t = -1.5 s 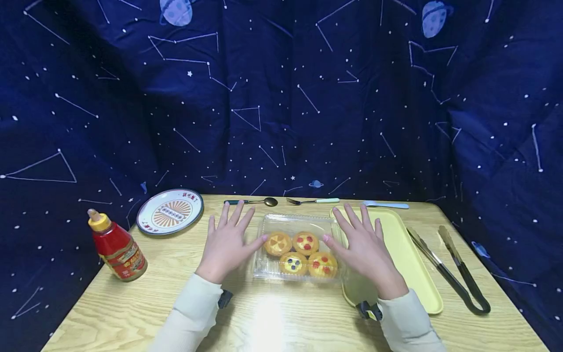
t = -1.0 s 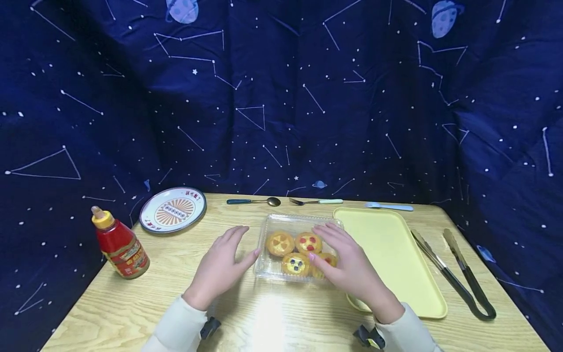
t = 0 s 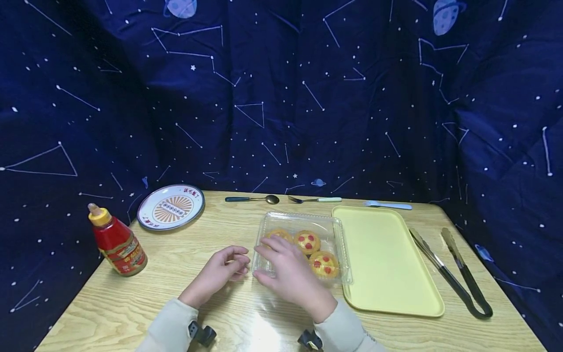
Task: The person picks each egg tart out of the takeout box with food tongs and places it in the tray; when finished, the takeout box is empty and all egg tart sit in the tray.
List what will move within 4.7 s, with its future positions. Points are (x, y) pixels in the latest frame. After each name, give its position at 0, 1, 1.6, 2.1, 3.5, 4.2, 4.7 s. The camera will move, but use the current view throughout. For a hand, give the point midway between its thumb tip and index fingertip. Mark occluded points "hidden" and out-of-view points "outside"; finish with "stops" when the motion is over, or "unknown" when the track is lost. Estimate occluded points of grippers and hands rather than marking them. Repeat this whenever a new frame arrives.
left hand: (252, 255) (261, 260) (262, 261) stops
right hand: (260, 260) (260, 263) (262, 258) (269, 254) (310, 252) (330, 254) (333, 252)

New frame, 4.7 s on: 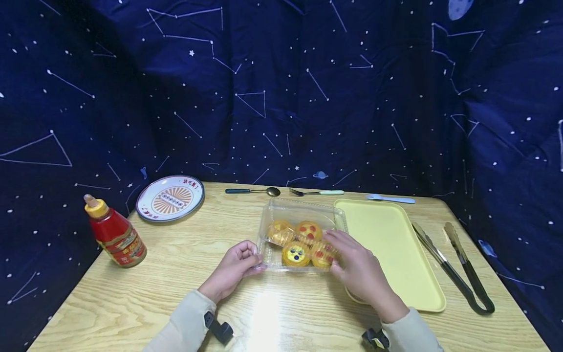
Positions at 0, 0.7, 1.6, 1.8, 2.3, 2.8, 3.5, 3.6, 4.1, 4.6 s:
clear plastic hinged takeout box: (303, 235) (302, 232) (304, 225) (304, 222) (306, 216) (305, 214) (304, 216) stops
right hand: (335, 248) (337, 235) (360, 182) (359, 175) (353, 180) (349, 190) (348, 195) (348, 194) (356, 197) (380, 201)

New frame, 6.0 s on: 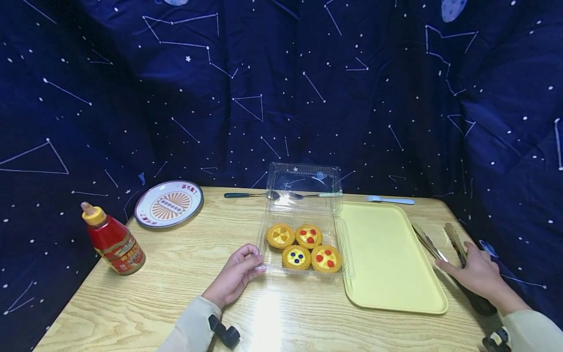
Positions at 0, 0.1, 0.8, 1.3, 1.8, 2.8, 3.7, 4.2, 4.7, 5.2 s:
metal food tongs with black handle: (461, 269) (460, 269) (459, 261) (445, 252) (419, 241) (350, 236) (322, 241) (318, 238) (331, 232) (362, 228)
egg tart with yellow-orange fruit pieces: (281, 236) (281, 236) (281, 236) (281, 236) (281, 236) (281, 236) (281, 236) (280, 232) (290, 223) (318, 213)
right hand: (458, 248) (457, 251) (460, 248) (440, 240) (416, 231) (343, 232) (313, 237) (310, 238) (324, 229) (354, 225)

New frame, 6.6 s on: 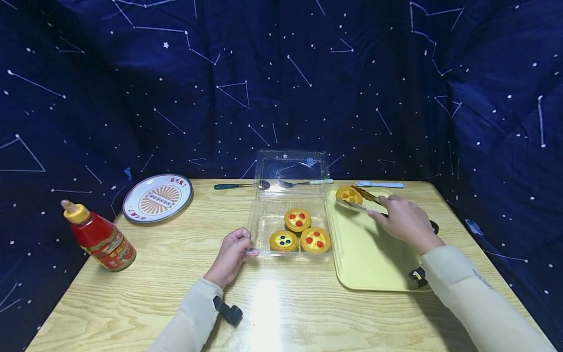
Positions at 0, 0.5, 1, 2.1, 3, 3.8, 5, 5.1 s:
metal food tongs with black handle: (384, 209) (383, 208) (378, 207) (339, 222) (335, 223) (357, 216) (413, 214) (413, 215)
egg tart with red berries: (297, 220) (297, 220) (297, 220) (297, 220) (295, 218) (313, 199) (373, 194) (374, 196)
right hand: (379, 206) (379, 204) (372, 204) (333, 220) (327, 223) (350, 212) (405, 210) (406, 213)

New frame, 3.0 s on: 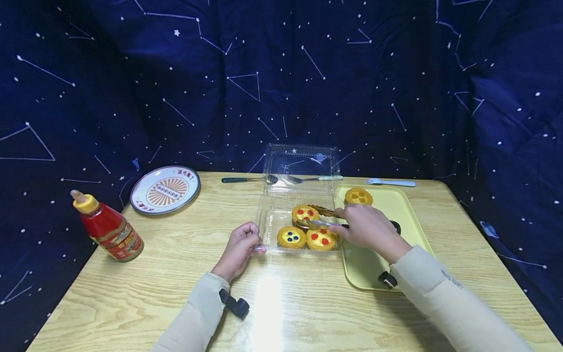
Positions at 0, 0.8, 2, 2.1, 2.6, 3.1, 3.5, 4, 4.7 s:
metal food tongs with black handle: (346, 222) (369, 215) (427, 215) (427, 216) (425, 217) (428, 219) (425, 219) (393, 222) (353, 230)
egg tart with red berries: (305, 216) (325, 197) (387, 194) (388, 196) (389, 199) stops
right hand: (337, 221) (362, 211) (419, 210) (420, 213) (419, 213) (422, 215) (419, 213) (386, 215) (343, 228)

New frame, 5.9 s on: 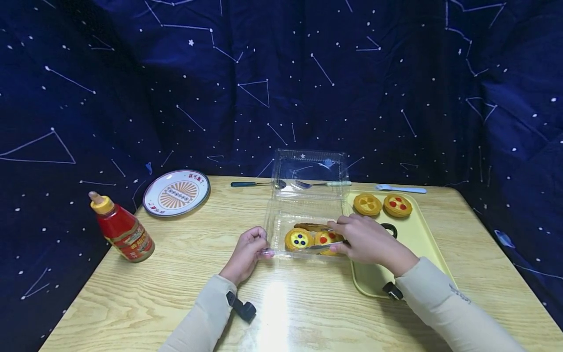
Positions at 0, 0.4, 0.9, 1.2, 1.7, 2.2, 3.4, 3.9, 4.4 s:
metal food tongs with black handle: (342, 239) (343, 232) (363, 227) (386, 227) (419, 241) (417, 249) (415, 243) (389, 237) (372, 240)
egg tart with blueberries: (299, 241) (299, 233) (318, 220) (339, 214) (373, 217) (373, 228) (371, 233) stops
right hand: (334, 236) (335, 232) (356, 225) (378, 225) (411, 233) (411, 242) (407, 236) (380, 234) (362, 238)

